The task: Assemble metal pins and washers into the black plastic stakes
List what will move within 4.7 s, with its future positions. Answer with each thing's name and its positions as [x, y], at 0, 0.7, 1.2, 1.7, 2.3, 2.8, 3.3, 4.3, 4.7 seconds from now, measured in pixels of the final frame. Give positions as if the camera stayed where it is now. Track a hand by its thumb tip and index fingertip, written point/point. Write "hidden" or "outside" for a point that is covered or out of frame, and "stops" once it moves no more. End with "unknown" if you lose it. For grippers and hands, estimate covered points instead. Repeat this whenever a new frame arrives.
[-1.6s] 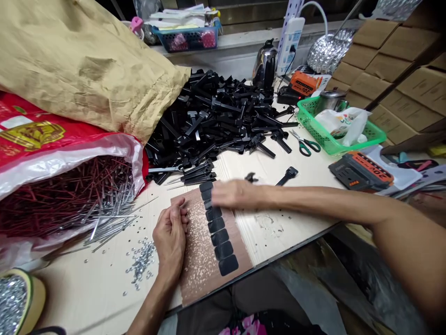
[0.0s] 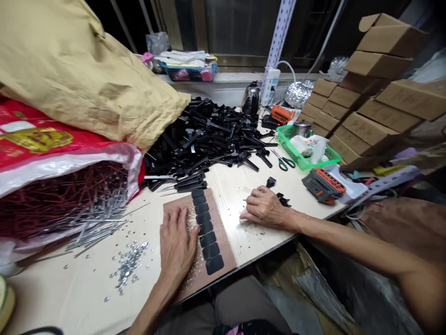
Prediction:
black plastic stake with pin: hidden [185, 186] [190, 205] [199, 211] [217, 211] [224, 207] [225, 208] [231, 192] [239, 215]
left hand: [195, 226]/[185, 208] [122, 243]/[125, 239] [135, 230]/[136, 232] [161, 217]/[161, 216] [177, 216]/[174, 214] [184, 214]/[179, 213] [187, 215]/[190, 213] [178, 220]/[177, 207] [179, 220]/[179, 209]
right hand: [239, 213]/[250, 210] [176, 192]/[176, 196] [171, 209]/[158, 207] [182, 218]/[166, 213] [193, 214]/[192, 213] [194, 211]/[198, 212] [203, 212]/[203, 211] [217, 214]/[220, 219] [224, 232]/[227, 230]

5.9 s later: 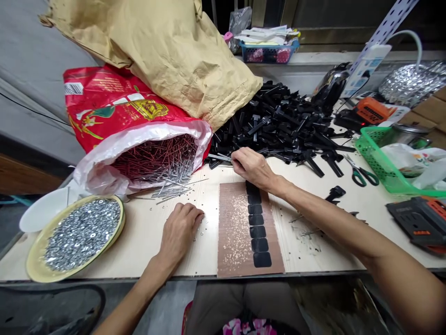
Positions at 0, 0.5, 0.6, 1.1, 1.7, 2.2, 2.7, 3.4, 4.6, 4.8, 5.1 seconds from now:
black plastic stake with pin: [237, 161] [250, 205] [251, 203] [263, 206] [267, 206] [264, 205] [282, 195] [284, 218] [297, 194] stops
black plastic stake with pin: hidden hidden hidden hidden hidden hidden hidden hidden [248, 166] [238, 163] [237, 164]
left hand: [205, 216]/[205, 217] [217, 200]/[215, 197] [221, 199]/[218, 197] [231, 197]/[227, 193] [241, 198]/[233, 194] [245, 197]/[239, 194] [243, 199]/[241, 191] [246, 209]/[243, 191] [225, 206]/[223, 195] [197, 212]/[195, 206] [206, 216]/[205, 212]
right hand: [237, 160]/[232, 164] [231, 206]/[221, 202] [234, 205]/[225, 200] [242, 200]/[241, 201] [248, 200]/[249, 204] [253, 201]/[249, 201] [266, 193]/[266, 193] [274, 215]/[273, 221] [242, 174]/[245, 174] [232, 168]/[232, 165] [233, 167]/[231, 168]

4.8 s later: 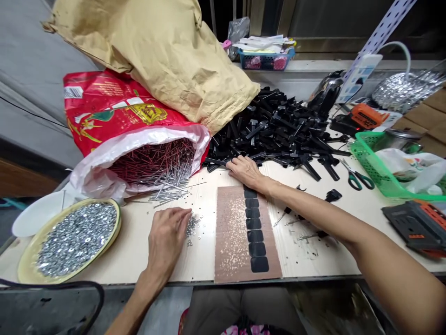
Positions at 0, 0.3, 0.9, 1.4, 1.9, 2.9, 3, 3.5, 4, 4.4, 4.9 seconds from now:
black plastic stake with pin: [236, 167] [235, 168] [247, 176] [258, 196] [267, 196] [266, 201] [267, 202] [280, 198] [286, 222] [290, 201] [312, 223]
left hand: [194, 216]/[193, 209] [204, 220]/[203, 216] [211, 194]/[207, 195] [226, 191]/[222, 191] [235, 194]/[231, 190] [241, 193]/[236, 189] [242, 195]/[239, 191] [239, 210]/[238, 195] stops
right hand: [230, 172]/[230, 169] [231, 171]/[229, 171] [235, 176]/[230, 175] [242, 197]/[232, 191] [246, 195]/[240, 193] [249, 195]/[247, 199] [251, 197]/[251, 201] [266, 204]/[266, 206] [272, 225]/[273, 227] [276, 220]/[273, 225] [292, 229]/[290, 230]

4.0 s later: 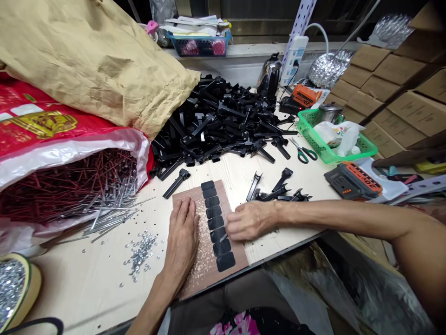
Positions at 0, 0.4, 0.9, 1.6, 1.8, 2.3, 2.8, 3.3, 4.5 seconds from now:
black plastic stake with pin: [245, 214] [245, 193] [267, 209] hidden hidden hidden hidden hidden hidden
black plastic stake: [177, 183] [177, 183] [177, 183] [168, 192] [172, 175] hidden hidden hidden hidden
bunch of black plastic stakes: hidden hidden hidden hidden hidden [159, 176] [145, 185] [146, 184] [108, 209]
left hand: [198, 217]/[194, 201] [199, 216]/[195, 201] [197, 217]/[194, 201] [156, 207]/[155, 193] [157, 186]/[165, 182] [151, 183]/[154, 184] [162, 175]/[160, 171] [164, 180]/[164, 169] [141, 203]/[138, 185]
right hand: [231, 223]/[234, 223] [234, 216]/[234, 221] [250, 220]/[251, 221] [166, 190]/[168, 188] [177, 171]/[176, 167] [167, 158]/[155, 157] [166, 177]/[162, 177] [188, 136]/[187, 140] [159, 143]/[168, 141]

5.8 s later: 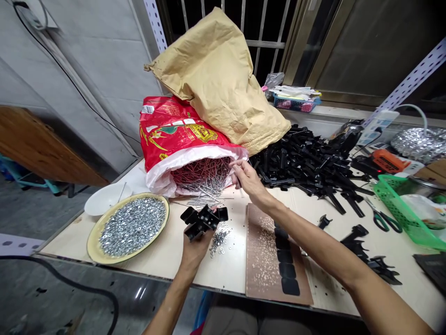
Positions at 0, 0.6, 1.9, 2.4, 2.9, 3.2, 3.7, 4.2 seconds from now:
bunch of black plastic stakes: [202, 221] [209, 213] [204, 217] [207, 211] [171, 203] [158, 203] [200, 200] [195, 197]
left hand: [219, 224]/[212, 219] [228, 221]/[220, 214] [225, 221]/[220, 215] [227, 216]/[218, 210] [207, 206]/[195, 198] [202, 201]/[188, 189] [222, 209]/[217, 204] [219, 205]/[211, 197]
right hand: [234, 167]/[230, 168] [238, 205]/[232, 207] [235, 179]/[232, 162] [225, 192]/[224, 176] [215, 204]/[215, 209] [201, 208]/[200, 212] [231, 161]/[234, 143] [222, 170]/[220, 164]

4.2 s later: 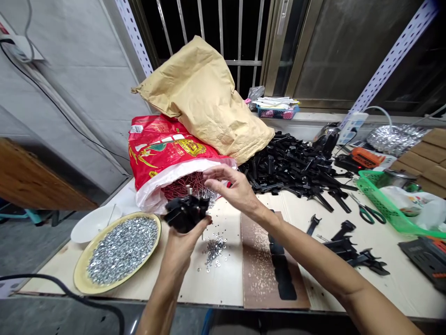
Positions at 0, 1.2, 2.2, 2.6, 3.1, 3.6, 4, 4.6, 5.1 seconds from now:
bunch of black plastic stakes: [186, 212] [204, 214] [187, 232] [195, 223] [200, 205] [206, 196] [236, 190] [228, 184] [230, 186]
left hand: [210, 218]/[202, 210] [214, 222]/[211, 228] [197, 233]/[192, 234] [199, 227]/[196, 228] [206, 216]/[203, 214] [227, 207]/[223, 197] [243, 202]/[240, 202] [236, 189]/[232, 182] [236, 187]/[232, 183]
right hand: [209, 184]/[207, 178] [205, 180]/[209, 174] [212, 179]/[212, 182] [207, 191]/[205, 194] [217, 185]/[212, 186] [228, 194]/[229, 158] [235, 195]/[228, 189] [229, 187]/[235, 168] [234, 177]/[234, 180]

